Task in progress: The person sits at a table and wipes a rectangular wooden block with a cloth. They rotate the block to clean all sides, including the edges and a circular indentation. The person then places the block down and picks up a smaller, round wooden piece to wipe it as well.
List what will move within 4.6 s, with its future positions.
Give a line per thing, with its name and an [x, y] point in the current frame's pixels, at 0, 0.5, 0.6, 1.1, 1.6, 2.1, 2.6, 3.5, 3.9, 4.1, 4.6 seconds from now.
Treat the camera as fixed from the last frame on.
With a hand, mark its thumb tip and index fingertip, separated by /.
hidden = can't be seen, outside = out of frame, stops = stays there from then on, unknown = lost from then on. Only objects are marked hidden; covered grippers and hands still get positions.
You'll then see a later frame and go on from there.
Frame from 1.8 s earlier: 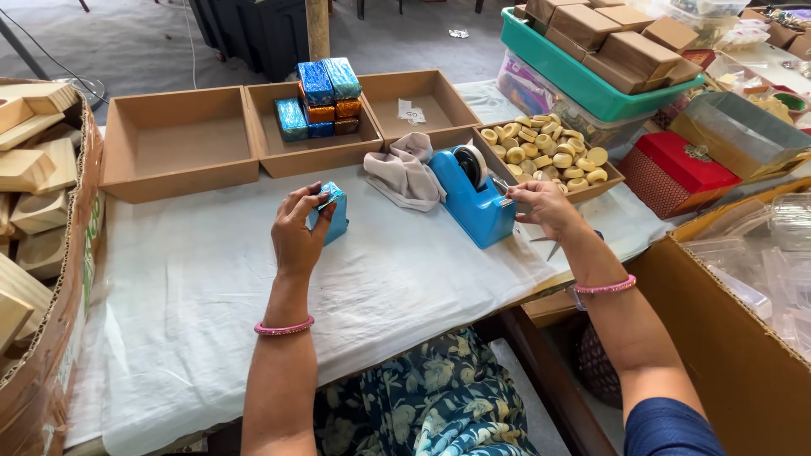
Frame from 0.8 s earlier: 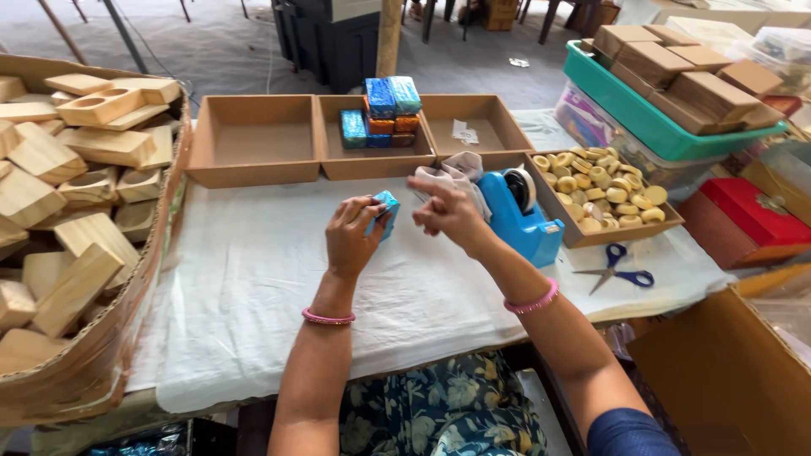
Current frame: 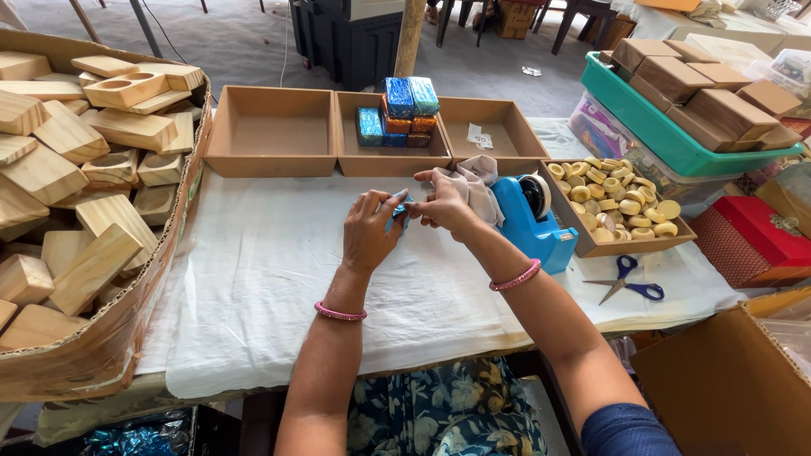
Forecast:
light blue foil-wrapped box: [398, 214] [407, 202] [413, 204] [424, 202] [426, 189] [390, 166] [376, 102] [386, 105] stops
left hand: [404, 214]/[403, 194] [407, 213]/[400, 201] [405, 216]/[398, 187] [397, 219]/[395, 201] [410, 217]/[372, 174] [371, 196]/[347, 180] [348, 114]/[330, 110] [383, 116]/[376, 95] [398, 201]/[393, 205] [387, 215]/[387, 205] outside
right hand: [403, 207]/[416, 181] [423, 219]/[428, 181] [423, 209]/[428, 177] [402, 227]/[408, 189] [408, 217]/[419, 189] [398, 236]/[412, 190] [396, 244]/[395, 232] [390, 246]/[390, 234] [378, 253]/[384, 243] [377, 261]/[378, 249] [420, 211]/[423, 184]

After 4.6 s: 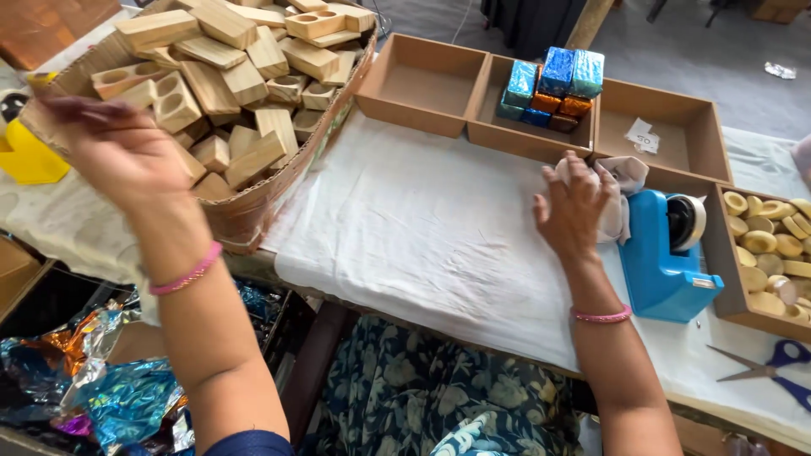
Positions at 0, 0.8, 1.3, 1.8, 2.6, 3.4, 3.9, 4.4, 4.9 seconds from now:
pale pink cloth: [611, 193] [582, 184] [586, 190] [594, 175] [568, 180] [582, 162] [588, 148] [550, 159] [541, 157]
wooden block with round recesses and swivel lid: [137, 99] [126, 104] [128, 52] [492, 168] [515, 182] [526, 202] [526, 208] [512, 204] [519, 220]
left hand: [55, 110]/[58, 100] [183, 153]/[147, 110] [140, 70]/[62, 69] [491, 160]/[495, 146] [524, 167]/[519, 148] [542, 179]/[534, 166] [542, 180]/[552, 165] [528, 171]/[527, 157] [531, 186]/[542, 184]
right hand: [537, 197]/[549, 169] [560, 206]/[573, 185] [566, 210]/[575, 201] [588, 194]/[587, 187] [539, 202]/[532, 190] [549, 194]/[557, 167] [556, 182]/[570, 154] [551, 193]/[556, 164] [532, 197]/[541, 160]

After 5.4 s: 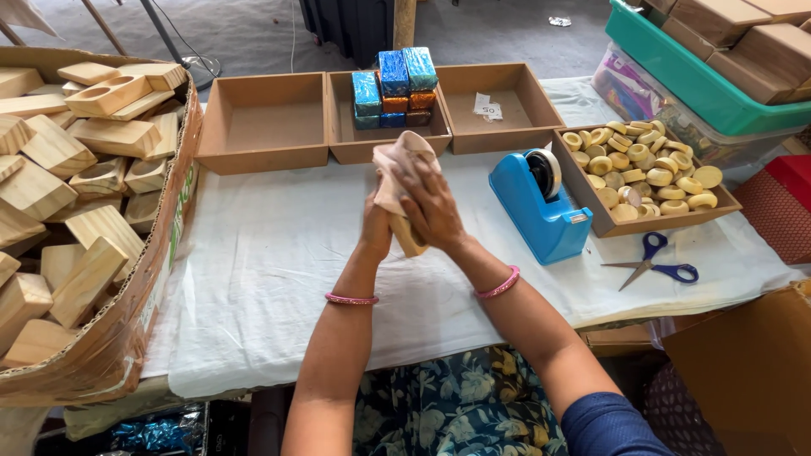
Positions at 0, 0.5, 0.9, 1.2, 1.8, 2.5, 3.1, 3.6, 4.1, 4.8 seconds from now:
pale pink cloth: [402, 166] [460, 148] [385, 187] [411, 224] [390, 214] [376, 198] [396, 200] [407, 200] [388, 185] [442, 149]
wooden block with round recesses and swivel lid: [403, 222] [425, 218] [373, 189] [393, 185] [356, 185] [357, 182] [376, 185] [372, 199] [368, 176] [413, 219]
left hand: [382, 181]/[401, 173] [420, 186]/[434, 186] [360, 173]/[369, 160] [408, 187]/[383, 157] [369, 176]/[356, 169] [340, 176]/[346, 168] [383, 180]/[367, 162] [357, 185]/[353, 172] [357, 175]/[367, 167] [405, 187]/[418, 186]
right hand: [404, 195]/[399, 164] [462, 158]/[466, 148] [395, 221]/[378, 207] [403, 209]/[394, 200] [397, 228]/[384, 212] [380, 233]/[370, 211] [400, 210]/[392, 183] [408, 196]/[404, 185] [384, 218]/[385, 187] [433, 176]/[441, 150]

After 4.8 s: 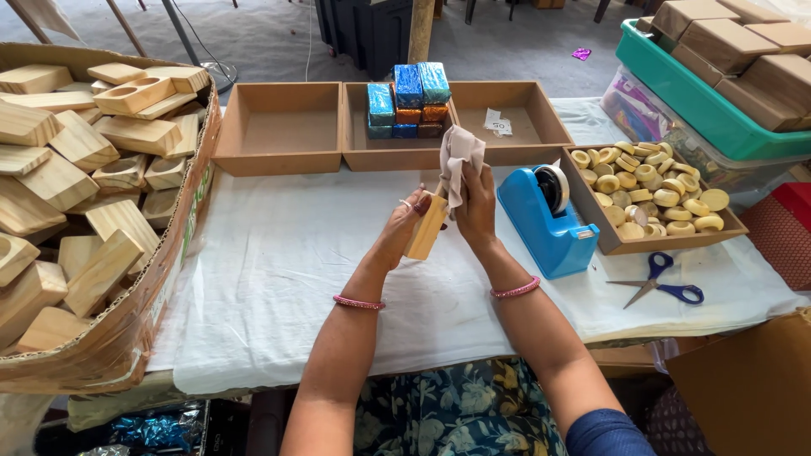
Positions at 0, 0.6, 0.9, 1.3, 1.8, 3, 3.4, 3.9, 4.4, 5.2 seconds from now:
pale pink cloth: [459, 158] [442, 163] [481, 151] [403, 200] [445, 167] [414, 194] [427, 192] [467, 160] [447, 172] [432, 187]
wooden block with round recesses and swivel lid: [427, 224] [415, 218] [420, 212] [420, 179] [417, 218] [389, 190] [425, 214] [426, 219] [411, 199] [425, 167]
left hand: [421, 193]/[433, 193] [406, 187]/[431, 198] [406, 187]/[432, 198] [398, 188]/[420, 186] [402, 185]/[433, 196] [369, 180]/[399, 179] [405, 184]/[434, 185] [413, 189]/[439, 199] [416, 187]/[412, 174] [427, 200]/[419, 191]
right hand: [449, 183]/[457, 159] [441, 192]/[434, 171] [472, 175]/[475, 158] [409, 221]/[407, 196] [445, 195]/[447, 175] [419, 224]/[416, 207] [438, 198]/[437, 178] [464, 172]/[467, 154] [461, 189]/[454, 176] [440, 201]/[441, 183]

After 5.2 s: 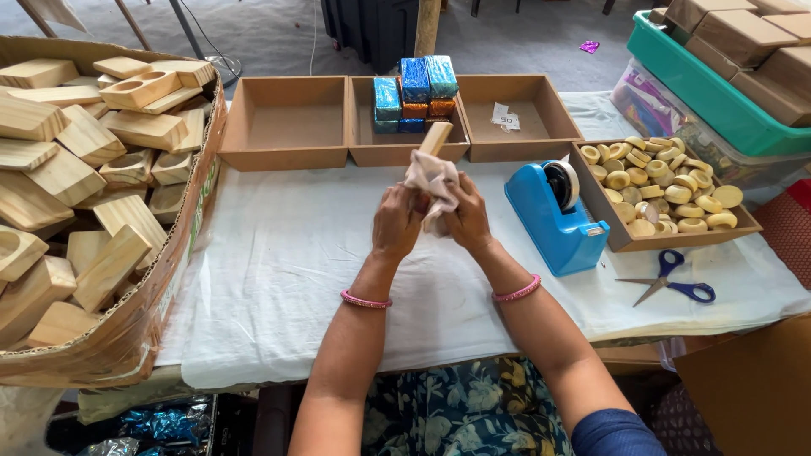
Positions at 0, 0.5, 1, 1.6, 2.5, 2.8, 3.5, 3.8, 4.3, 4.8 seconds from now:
pale pink cloth: [432, 185] [435, 200] [426, 182] [400, 214] [420, 222] [422, 216] [409, 196] [413, 209] [416, 212] [429, 229]
wooden block with round recesses and swivel lid: [426, 165] [422, 183] [407, 167] [370, 176] [392, 182] [390, 181] [383, 170] [396, 173] [405, 197] [406, 198]
left hand: [427, 198]/[419, 189] [418, 191]/[412, 169] [406, 187]/[411, 165] [386, 184]/[387, 158] [398, 202]/[393, 158] [395, 202]/[387, 172] [386, 185]/[371, 158] [390, 183]/[380, 156] [395, 185]/[402, 168] [419, 195]/[409, 172]
right hand: [440, 199]/[441, 181] [435, 204]/[435, 183] [413, 218]/[422, 181] [406, 213]/[408, 196] [409, 223]/[414, 199] [413, 218]/[414, 200] [406, 223]/[418, 179] [403, 226]/[414, 192] [415, 224]/[410, 206] [425, 218]/[416, 209]

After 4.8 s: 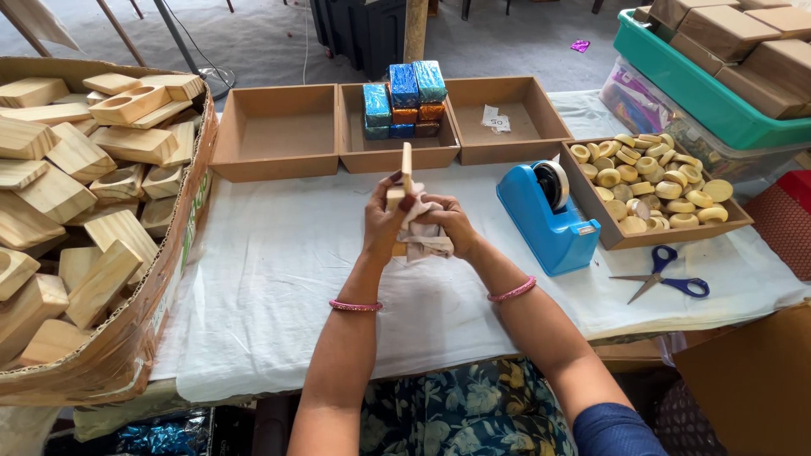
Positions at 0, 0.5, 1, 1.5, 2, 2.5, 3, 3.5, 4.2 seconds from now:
pale pink cloth: [424, 228] [418, 168] [405, 176] [403, 177] [420, 163] [426, 162] [419, 159] [405, 166] [426, 166]
wooden block with round recesses and swivel lid: [400, 198] [410, 230] [401, 226] [403, 220] [409, 220] [407, 220] [412, 217] [405, 227] [414, 203]
left hand: [413, 194]/[403, 172] [410, 195]/[418, 181] [393, 187]/[410, 182] [384, 186]/[408, 183] [393, 189]/[414, 187] [402, 191]/[412, 179] [408, 192]/[415, 181] [407, 199]/[408, 181] [420, 208]/[418, 187]
right hand: [420, 217]/[411, 209] [420, 204]/[412, 175] [408, 213]/[399, 185] [410, 211]/[410, 181] [421, 199]/[413, 176] [420, 202]/[423, 169] [425, 198]/[423, 170] [415, 205]/[409, 182] [436, 193]/[429, 167]

